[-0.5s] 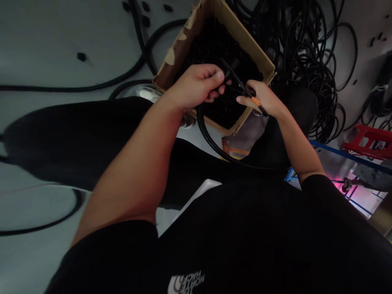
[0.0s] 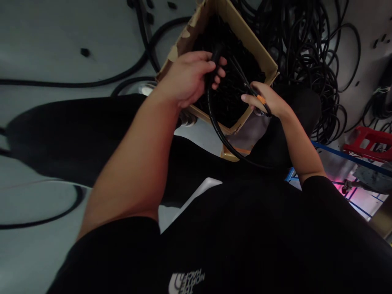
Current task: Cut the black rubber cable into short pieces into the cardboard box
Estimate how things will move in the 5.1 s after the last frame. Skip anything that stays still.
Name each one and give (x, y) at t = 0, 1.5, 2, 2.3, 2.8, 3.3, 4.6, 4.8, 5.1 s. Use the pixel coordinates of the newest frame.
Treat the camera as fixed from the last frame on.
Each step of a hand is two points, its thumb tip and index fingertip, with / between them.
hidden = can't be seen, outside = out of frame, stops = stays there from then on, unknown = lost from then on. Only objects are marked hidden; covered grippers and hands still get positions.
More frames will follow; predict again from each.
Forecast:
long black rubber cable: (215, 124) (215, 128) (213, 129) (218, 130) (217, 132) (219, 130) (219, 132) (219, 130) (217, 127)
left hand: (221, 68)/(221, 66) (233, 77)/(230, 73) (227, 79)/(219, 71) (228, 79)/(224, 68) (237, 84)/(226, 77) (230, 77)/(223, 69) (234, 85)/(228, 78) (233, 80)/(226, 75) (230, 74)/(220, 70)
right hand: (233, 94)/(249, 97) (229, 91)/(247, 93) (232, 93)/(250, 95) (231, 92)/(243, 96) (228, 96)/(241, 95) (230, 88)/(250, 92) unknown

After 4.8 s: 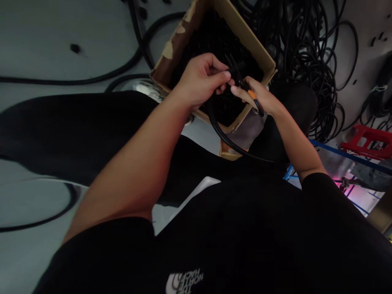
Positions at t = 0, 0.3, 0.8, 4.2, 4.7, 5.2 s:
scissors with black and orange handles: hidden (246, 85) (247, 84) hidden (355, 44) hidden
long black rubber cable: (216, 128) (215, 125) (213, 127) hidden (307, 70) (263, 68)
left hand: (230, 77)/(223, 72) (227, 71)/(217, 67) (231, 77)/(219, 74) (238, 51)/(225, 47) (282, 105)/(273, 90) (285, 76)/(265, 62)

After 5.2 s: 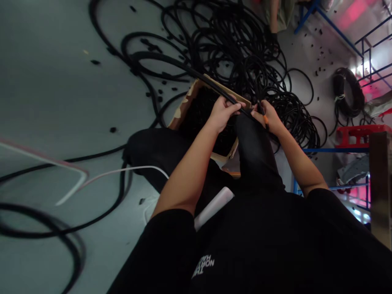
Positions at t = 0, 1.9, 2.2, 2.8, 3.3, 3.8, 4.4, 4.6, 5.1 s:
scissors with black and orange handles: hidden (288, 152) (248, 140) (235, 150) (236, 147) (231, 143) (225, 143) stops
long black rubber cable: (235, 103) (217, 161) (224, 169) (227, 181) (226, 185) (218, 179) (209, 178) (207, 179) (207, 181)
left hand: (249, 103)/(236, 100) (212, 108)/(212, 124) (223, 126)/(221, 136) (230, 144)/(222, 148) (232, 144)/(222, 147) (223, 130)/(215, 134) (219, 135)/(209, 138) (220, 138)/(211, 141) (222, 140)/(214, 147)

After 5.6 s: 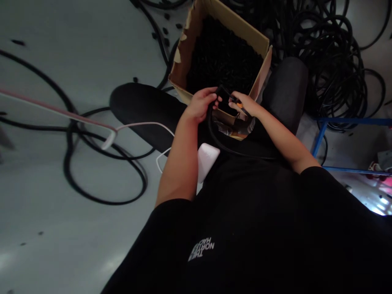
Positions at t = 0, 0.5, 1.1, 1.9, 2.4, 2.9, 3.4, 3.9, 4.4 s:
left hand: (223, 91)/(217, 93) (230, 92)/(217, 94) (222, 79)/(217, 84) (224, 86)/(220, 95) (226, 96)/(219, 95) (225, 99)/(222, 99) (220, 93)/(220, 95) (223, 95)/(219, 94) (224, 88)/(216, 92)

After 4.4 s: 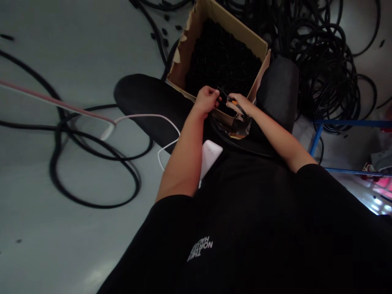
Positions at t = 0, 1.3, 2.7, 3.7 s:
long black rubber cable: (216, 132) (218, 121) (218, 126) (221, 136)
left hand: (223, 88)/(215, 92) (220, 78)/(210, 75) (228, 90)/(222, 89) (223, 92)/(221, 90)

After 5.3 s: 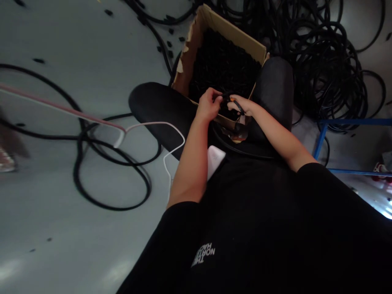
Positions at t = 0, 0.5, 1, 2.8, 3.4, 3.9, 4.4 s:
scissors with black and orange handles: (232, 100) (230, 101) (229, 102) (223, 79) (230, 77) (236, 76) (230, 86)

